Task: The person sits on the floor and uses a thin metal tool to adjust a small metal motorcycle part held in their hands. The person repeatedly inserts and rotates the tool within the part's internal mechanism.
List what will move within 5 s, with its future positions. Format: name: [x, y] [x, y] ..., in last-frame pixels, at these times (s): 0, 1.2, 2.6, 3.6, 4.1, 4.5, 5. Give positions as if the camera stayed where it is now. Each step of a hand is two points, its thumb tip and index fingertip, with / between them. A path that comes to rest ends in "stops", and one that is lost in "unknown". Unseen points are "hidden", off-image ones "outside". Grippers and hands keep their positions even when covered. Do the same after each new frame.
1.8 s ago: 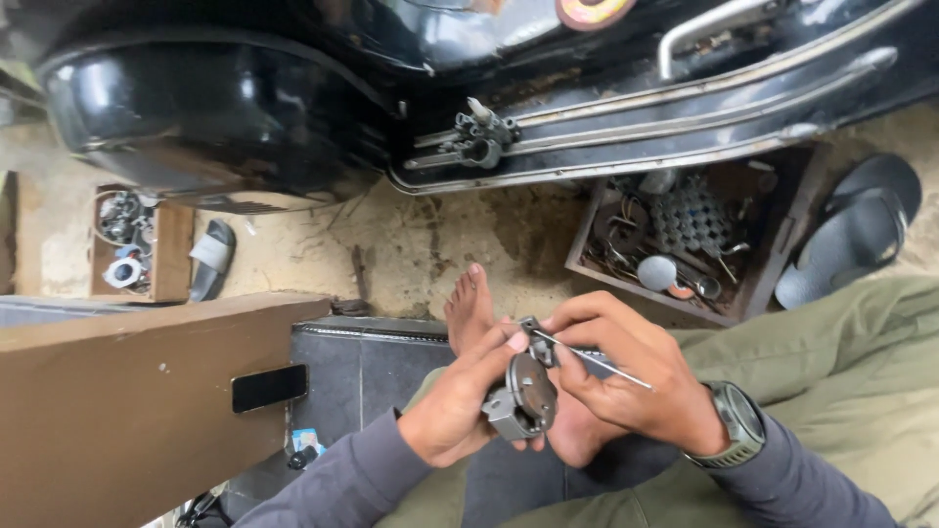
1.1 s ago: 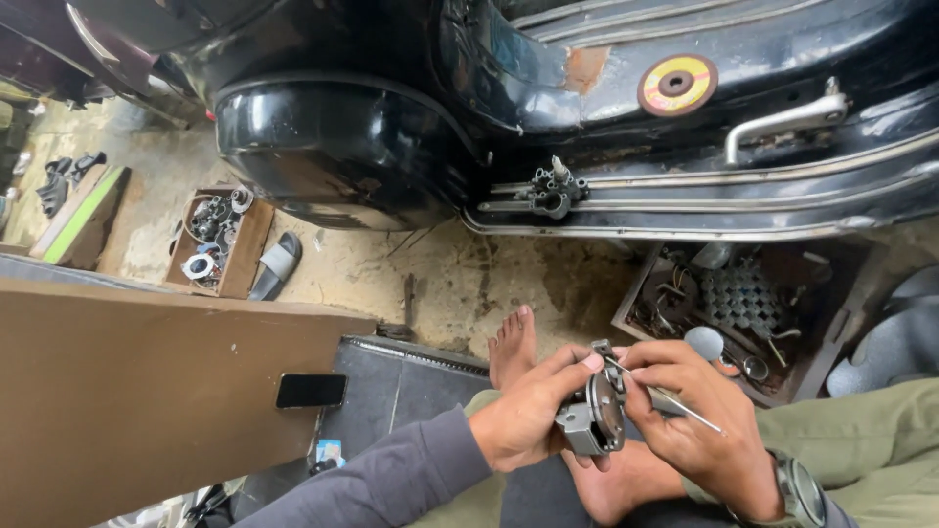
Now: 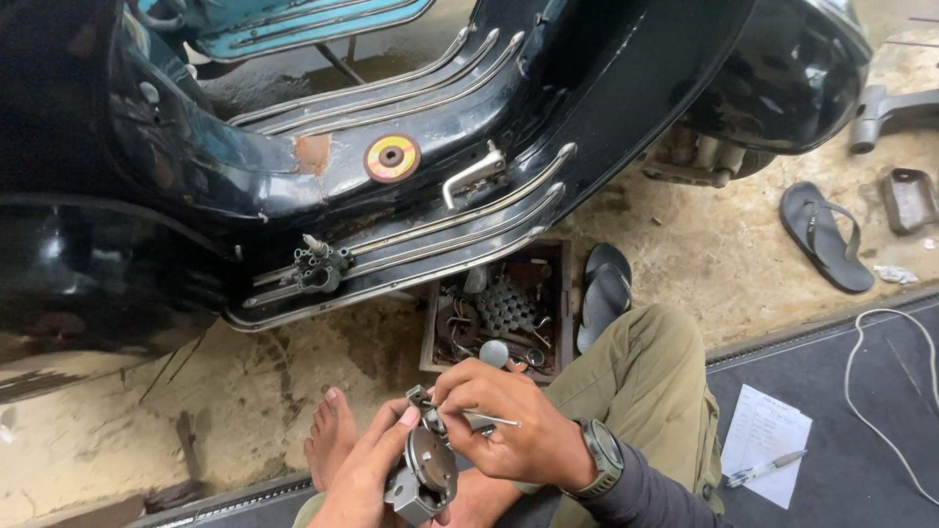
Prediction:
grey metal gear selector with round plate: [421, 462] [419, 465] [426, 491] [408, 474] [402, 463] stops
thin metal file tool: [481, 417] [470, 411] [498, 406] [458, 398] [468, 395] [474, 397] [471, 406]
left hand: [418, 410]/[438, 407] [409, 412]/[433, 410] [417, 436]/[439, 403] [402, 428]/[431, 446] [400, 415]/[432, 432] [400, 412]/[441, 446] [395, 417]/[428, 451]
right hand: [445, 411]/[449, 413] [437, 417]/[442, 408] [467, 421]/[476, 415] [436, 411]/[445, 410] [445, 405]/[449, 406] [449, 409]/[448, 404] [445, 415]/[443, 409]

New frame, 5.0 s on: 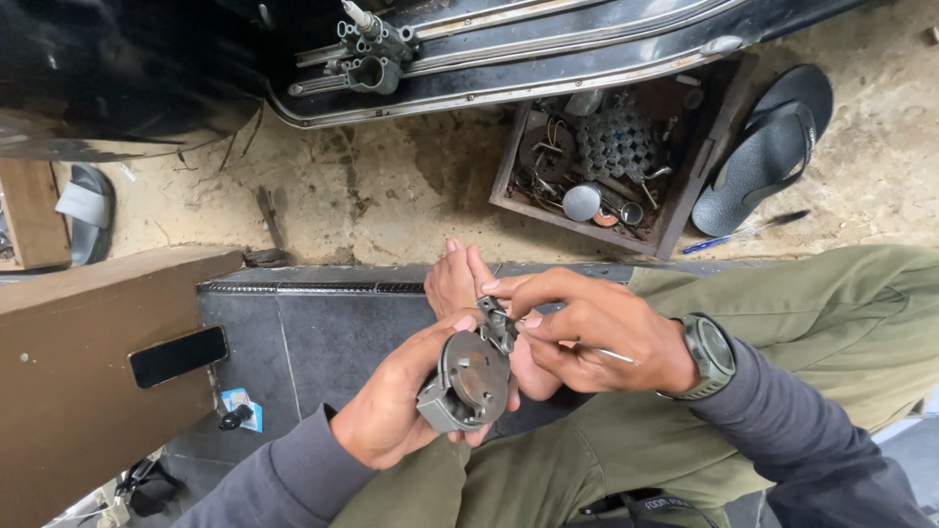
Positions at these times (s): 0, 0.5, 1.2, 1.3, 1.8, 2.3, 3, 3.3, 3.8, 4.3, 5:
grey metal gear selector with round plate: [469, 371] [459, 378] [464, 387] [467, 388] [467, 391] [453, 390] [447, 390] [454, 390] [449, 390] [462, 406] [460, 383]
thin metal file tool: [578, 345] [558, 341] [551, 344] [556, 339] [556, 341] [555, 333] [551, 342] [558, 348] [551, 345] [581, 338] [556, 332]
left hand: [472, 318]/[507, 368] [464, 320]/[498, 359] [471, 337]/[502, 356] [482, 400]/[493, 352] [475, 340]/[497, 354] [462, 333]/[490, 381] [457, 331]/[485, 401] [463, 333]/[487, 415] [456, 328]/[485, 411] [465, 351]/[514, 347] [463, 336]/[502, 381]
right hand: [538, 344]/[537, 338] [525, 344]/[524, 339] [518, 347]/[528, 345] [521, 351]/[531, 343] [516, 356]/[536, 349] [522, 351]/[532, 342] [518, 353]/[526, 342] [516, 370]/[526, 350] [518, 360]/[523, 351] [543, 353]/[549, 347] [526, 340]/[517, 333]

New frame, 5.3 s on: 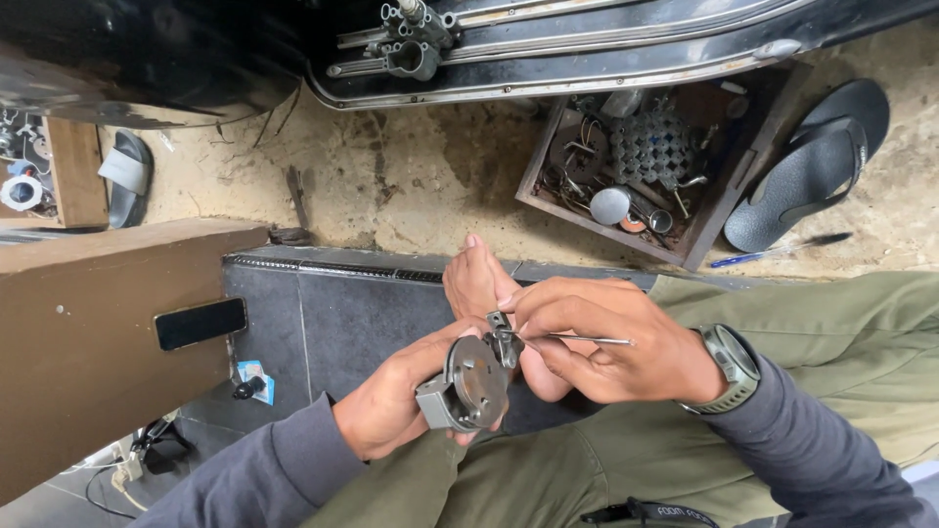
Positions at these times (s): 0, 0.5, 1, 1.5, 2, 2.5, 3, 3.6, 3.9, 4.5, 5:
grey metal gear selector with round plate: [469, 377] [474, 389] [479, 369] [470, 338] [486, 327] [487, 322] [486, 318] [489, 323] [488, 318] stops
thin metal file tool: [574, 337] [580, 362] [614, 357] [607, 375] [585, 375] [580, 387] [574, 392] [582, 398] [581, 393] [583, 391] [569, 384]
left hand: [479, 331]/[512, 365] [471, 318]/[528, 363] [465, 345]/[505, 297] [437, 330]/[467, 250] [457, 324]/[484, 269] [461, 296]/[473, 265] [459, 291]/[485, 259] [464, 296]/[495, 263] [458, 293]/[484, 256] [465, 297]/[494, 262] [467, 290]/[485, 265]
right hand: [533, 344]/[530, 332] [541, 360]/[528, 351] [566, 355]/[560, 342] [581, 343]/[530, 332] [490, 395]/[515, 298] [485, 396]/[514, 298] [486, 388]/[506, 300] [488, 395]/[512, 304] [486, 389]/[518, 300] [495, 377]/[513, 300] [483, 389]/[512, 299]

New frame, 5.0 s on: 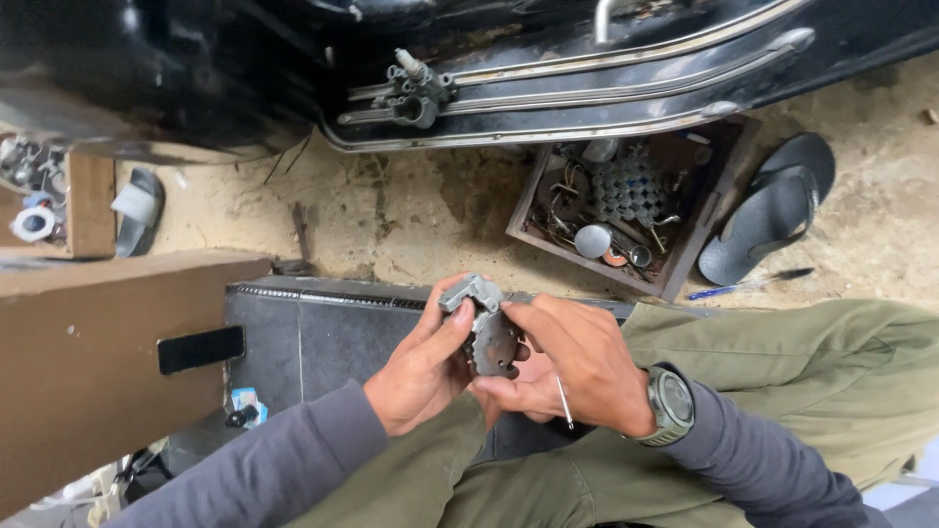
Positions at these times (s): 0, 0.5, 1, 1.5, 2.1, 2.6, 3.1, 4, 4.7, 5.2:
grey metal gear selector with round plate: [486, 329] [488, 326] [487, 327] [478, 344] [469, 347] [478, 345] [488, 346] [494, 347] [486, 357] [481, 360]
thin metal file tool: [559, 387] [558, 389] [560, 391] [581, 367] [596, 327] [622, 303] [589, 328] [573, 344] [563, 331] [560, 338]
left hand: [467, 306]/[483, 286] [469, 306]/[487, 280] [473, 313]/[483, 278] [471, 306]/[490, 299] [462, 312]/[476, 298] [471, 310]/[485, 301] [483, 317]/[497, 281] [487, 324]/[497, 298] [491, 322]/[489, 270] [482, 328]/[506, 319]
right hand: [481, 391]/[508, 311] [479, 387]/[513, 312] [479, 395]/[514, 314] [548, 343]/[522, 319] [553, 317]/[528, 312] [577, 298]/[566, 288] [567, 323]/[558, 322] [563, 352]/[549, 327] [554, 336]/[541, 320] [551, 351]/[537, 331]

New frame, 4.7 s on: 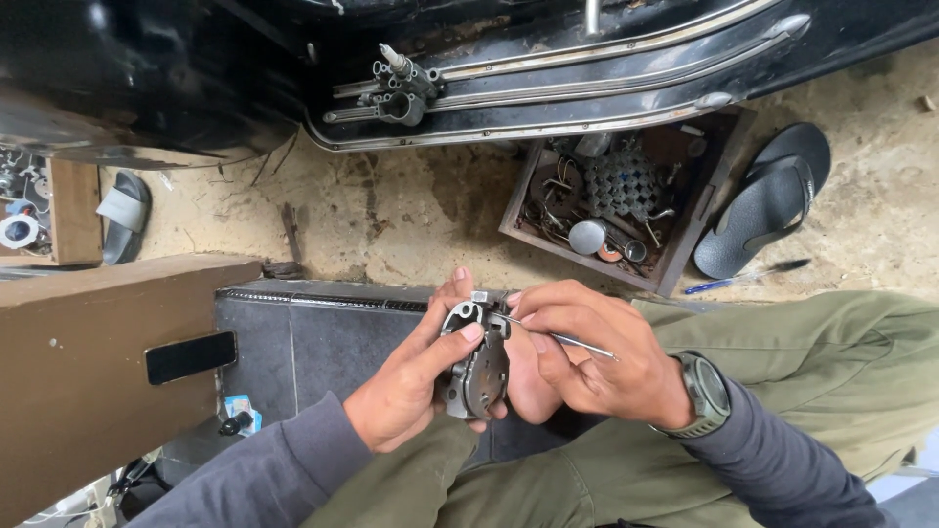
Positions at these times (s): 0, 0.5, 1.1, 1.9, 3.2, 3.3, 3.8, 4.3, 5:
grey metal gear selector with round plate: [475, 361] [471, 365] [469, 359] [471, 356] [481, 353] [483, 347] [493, 351] [498, 352] [488, 353]
thin metal file tool: [552, 334] [548, 343] [547, 355] [553, 354] [563, 340] [573, 340] [584, 337] [591, 331] [574, 335]
left hand: [479, 326]/[478, 272] [470, 332]/[496, 322] [471, 330]/[484, 283] [472, 331]/[482, 344] [483, 324]/[483, 276] [489, 317]/[501, 302] [499, 320]/[514, 305] [502, 313]/[517, 320] [493, 315]/[506, 322]
right hand: [542, 340]/[529, 324] [539, 355]/[525, 335] [541, 376]/[525, 341] [537, 367]/[521, 339] [540, 337]/[527, 322] [549, 337]/[536, 318] [563, 337]/[549, 321] [567, 329]/[553, 316] [554, 340]/[536, 321]

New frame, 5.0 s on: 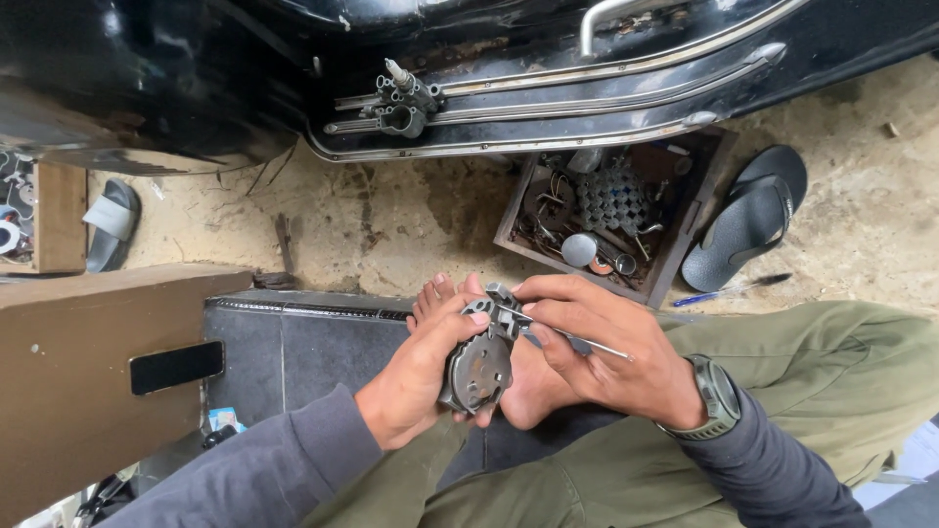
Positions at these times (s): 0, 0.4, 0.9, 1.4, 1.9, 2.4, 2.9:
thin metal file tool: [563, 331] [571, 330] [578, 330] [571, 331] [560, 335] [552, 341] [549, 344]
left hand: [485, 315]/[497, 324] [490, 319]/[505, 324] [493, 317]/[511, 326] [487, 313]/[514, 324] [488, 318]/[492, 280] [486, 317]/[503, 313] [487, 318]/[497, 330]

